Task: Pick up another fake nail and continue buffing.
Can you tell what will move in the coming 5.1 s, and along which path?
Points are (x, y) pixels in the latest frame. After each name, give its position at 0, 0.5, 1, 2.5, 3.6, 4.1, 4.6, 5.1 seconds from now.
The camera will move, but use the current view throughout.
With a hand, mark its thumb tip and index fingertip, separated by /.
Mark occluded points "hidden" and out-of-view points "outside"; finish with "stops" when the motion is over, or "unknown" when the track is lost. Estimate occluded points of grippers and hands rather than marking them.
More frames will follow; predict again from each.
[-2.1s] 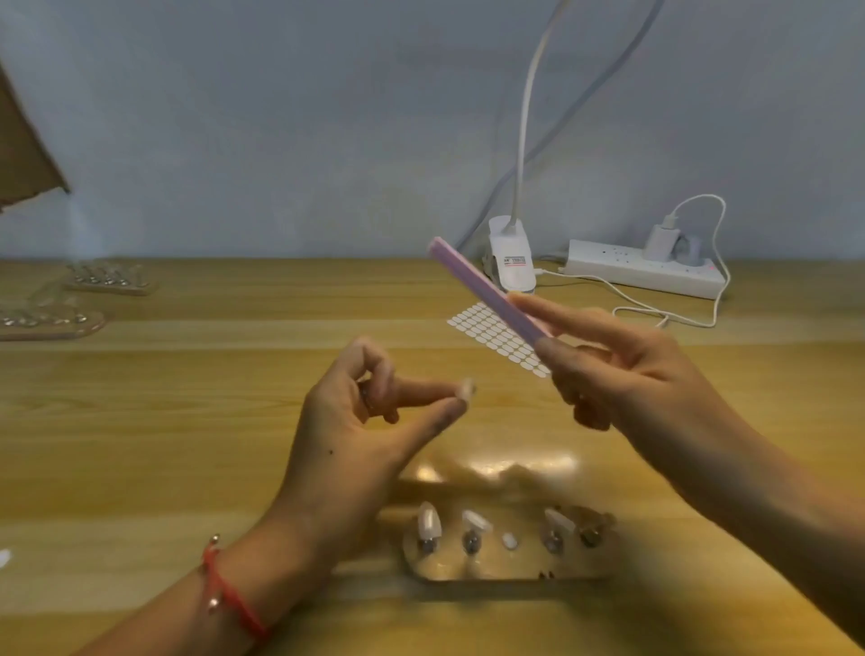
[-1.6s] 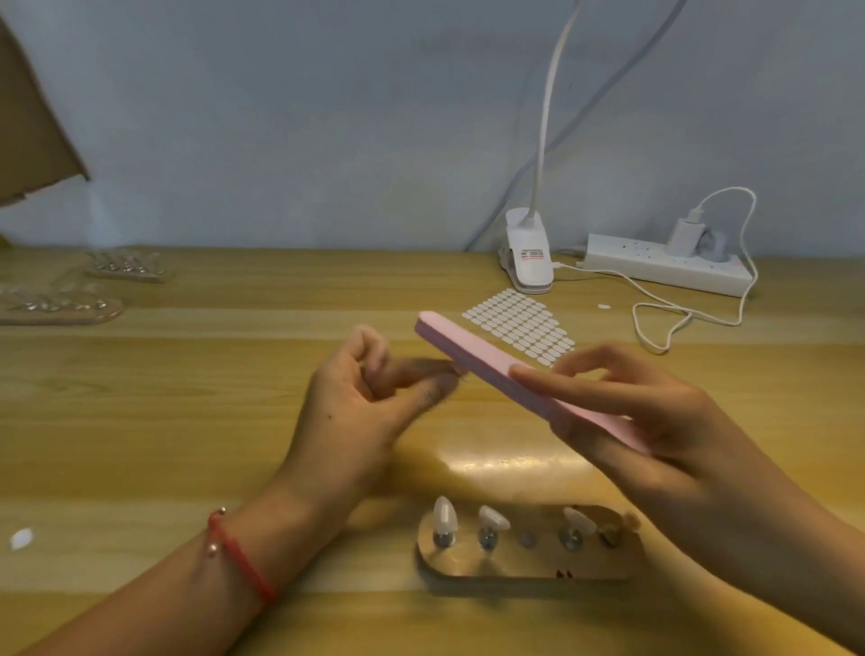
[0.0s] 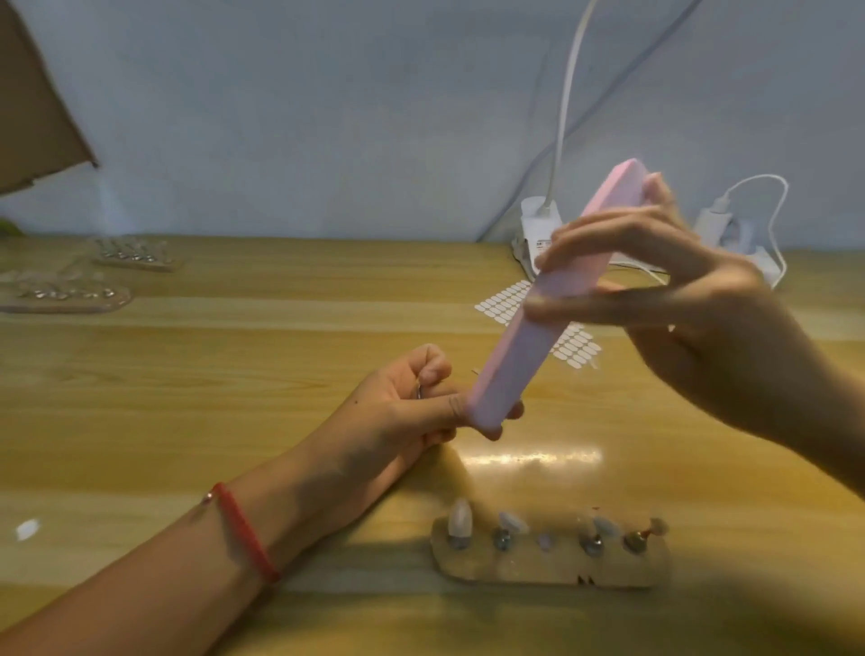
pink nail buffer: hidden hidden hidden (613, 355) (602, 280) (565, 268) (545, 261) (531, 285)
fake nail on metal holder: hidden hidden hidden (478, 361) (499, 386) hidden hidden hidden

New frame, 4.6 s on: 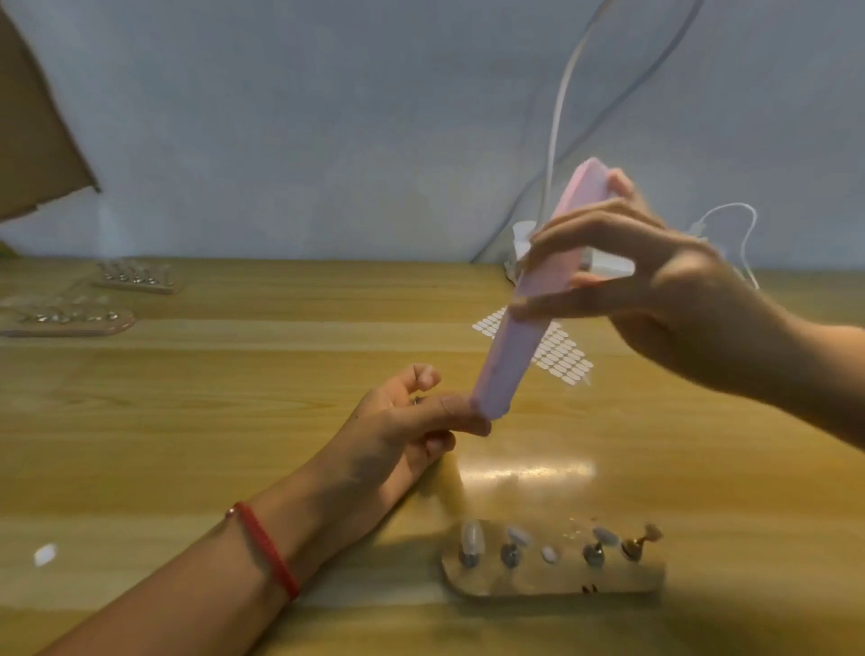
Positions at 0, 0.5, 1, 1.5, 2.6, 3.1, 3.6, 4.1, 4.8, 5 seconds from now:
pink nail buffer: (543, 288) (531, 309) (529, 318) (510, 334) (510, 363) (499, 386) (490, 418) (483, 426) (481, 401) (500, 370)
left hand: (477, 426)/(433, 388) (467, 407)/(421, 380) (471, 402)/(420, 379) (470, 407)/(423, 386) (472, 395)/(417, 381) (476, 394)/(420, 381) (490, 400)/(426, 384) (473, 398)/(426, 384) (469, 405)/(422, 385) (468, 406)/(417, 386)
right hand: (590, 301)/(534, 314) (565, 312)/(502, 322) (572, 312)/(502, 331) (550, 316)/(491, 337) (551, 342)/(489, 348) (543, 357)/(484, 375) (532, 377)/(472, 389) (530, 380)/(472, 389) (524, 355)/(464, 371) (536, 337)/(479, 343)

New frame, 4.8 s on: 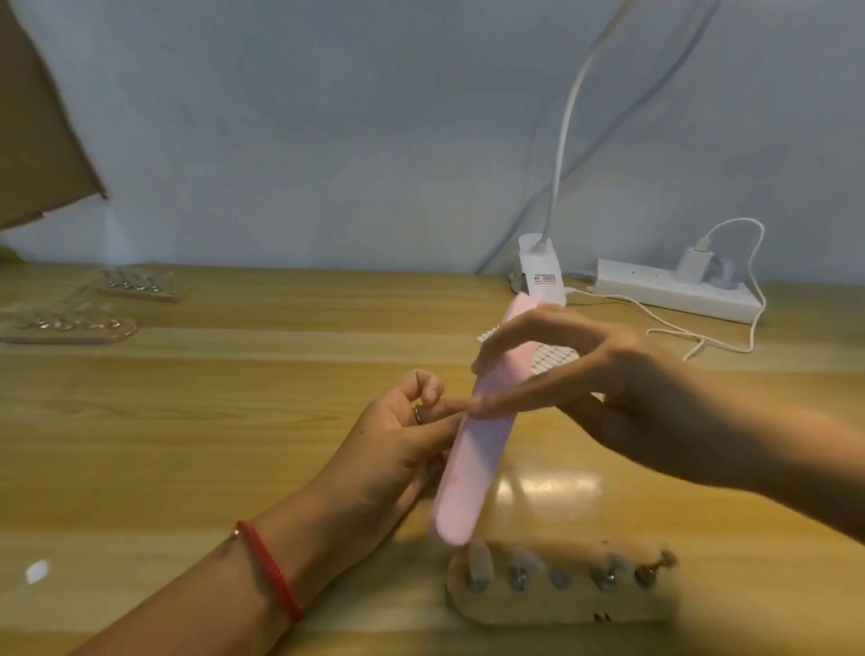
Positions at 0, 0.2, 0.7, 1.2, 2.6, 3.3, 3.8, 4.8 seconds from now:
pink nail buffer: (489, 418) (508, 386) (508, 377) (536, 340) (545, 379) (576, 336) (567, 340) (540, 358)
left hand: (476, 422)/(428, 399) (475, 423)/(423, 401) (488, 426)/(414, 399) (497, 424)/(412, 396) (491, 434)/(420, 402) (486, 434)/(417, 404) (484, 436)/(416, 401) (481, 428)/(417, 396)
right hand: (533, 371)/(472, 387) (545, 353)/(487, 358) (543, 353)/(488, 345) (575, 331)/(524, 315) (577, 375)/(527, 368) (598, 347)/(542, 338) (588, 350)/(529, 350) (582, 354)/(527, 349)

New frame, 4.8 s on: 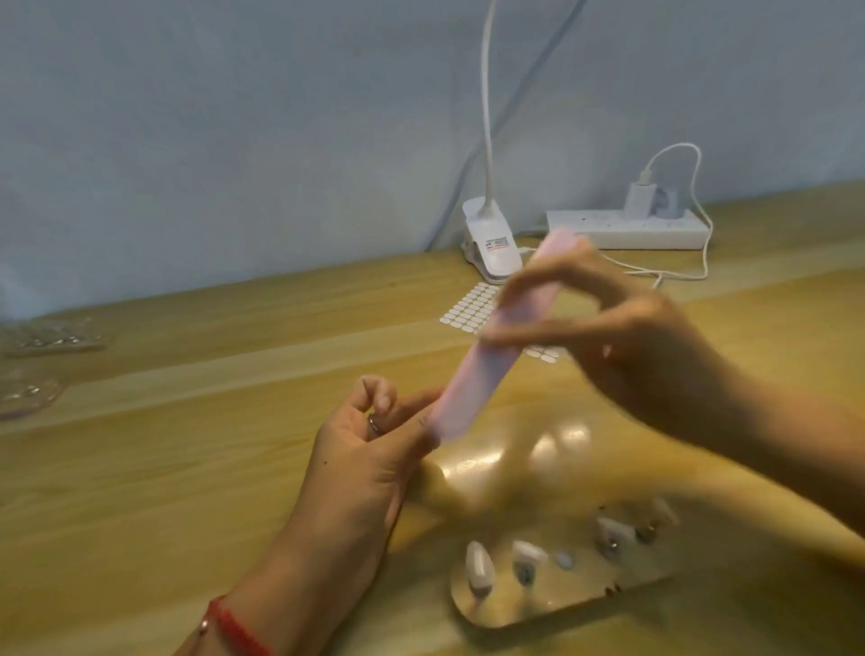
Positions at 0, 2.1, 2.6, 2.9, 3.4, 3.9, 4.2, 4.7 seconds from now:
pink nail buffer: (503, 334) hidden hidden hidden (495, 311) (507, 318) (566, 241) (602, 388)
fake nail on metal holder: hidden hidden hidden hidden hidden hidden (467, 400) (443, 381)

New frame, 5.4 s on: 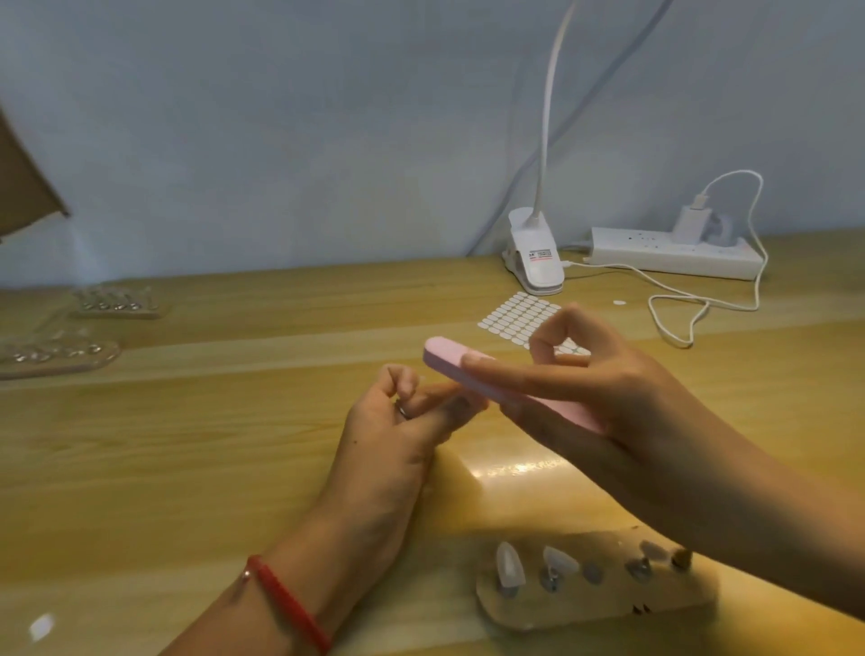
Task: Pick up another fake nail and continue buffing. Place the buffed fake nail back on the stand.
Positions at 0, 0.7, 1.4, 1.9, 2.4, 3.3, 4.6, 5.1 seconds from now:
pink nail buffer: (520, 388) (524, 359) (674, 405) (681, 418) (681, 420) (685, 420) stops
fake nail on metal holder: (504, 394) (523, 407) (502, 387) (604, 508) (614, 557) (615, 563) (600, 567) (600, 567)
left hand: (500, 414)/(419, 390) (519, 426)/(439, 390) (522, 409)/(441, 389) (646, 546)/(579, 466) (672, 614)/(643, 489) (680, 631)/(616, 479) (594, 632)/(573, 538) (718, 588)/(646, 557)
right hand: (501, 412)/(442, 362) (508, 367)/(449, 330) (678, 464)/(632, 402) (696, 459)/(643, 433) stops

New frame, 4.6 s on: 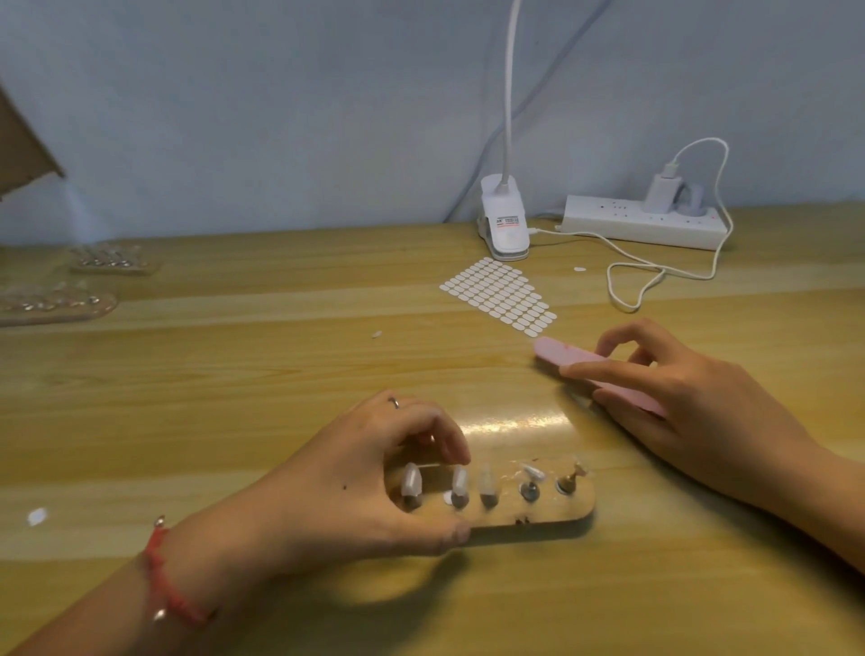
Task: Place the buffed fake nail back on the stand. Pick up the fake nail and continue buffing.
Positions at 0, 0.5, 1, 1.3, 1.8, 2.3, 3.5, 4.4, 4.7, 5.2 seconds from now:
pink nail buffer: (600, 375) (601, 375) (632, 336) (533, 394) (484, 374) (458, 339) (490, 362) (464, 399) (527, 340) (528, 247)
fake nail on metal holder: (532, 477) (534, 475) (480, 391) hidden hidden hidden hidden hidden (474, 395) (448, 370)
left hand: (475, 534)/(471, 463) (568, 498)/(531, 479) (492, 415)/(498, 384) (491, 412)/(502, 395) (461, 388)/(481, 370) (445, 365)/(464, 347) (441, 381)/(454, 360) (475, 404)/(469, 383) (467, 410)/(478, 393) (440, 397)/(462, 397)
right hand: (601, 402)/(564, 378) (601, 401)/(566, 379) (624, 352)/(597, 308) (554, 420)/(500, 376) (491, 393)/(459, 339) (471, 362)/(431, 309) (517, 381)/(479, 340) (506, 397)/(465, 377) (542, 362)/(516, 324) (521, 317)/(475, 313)

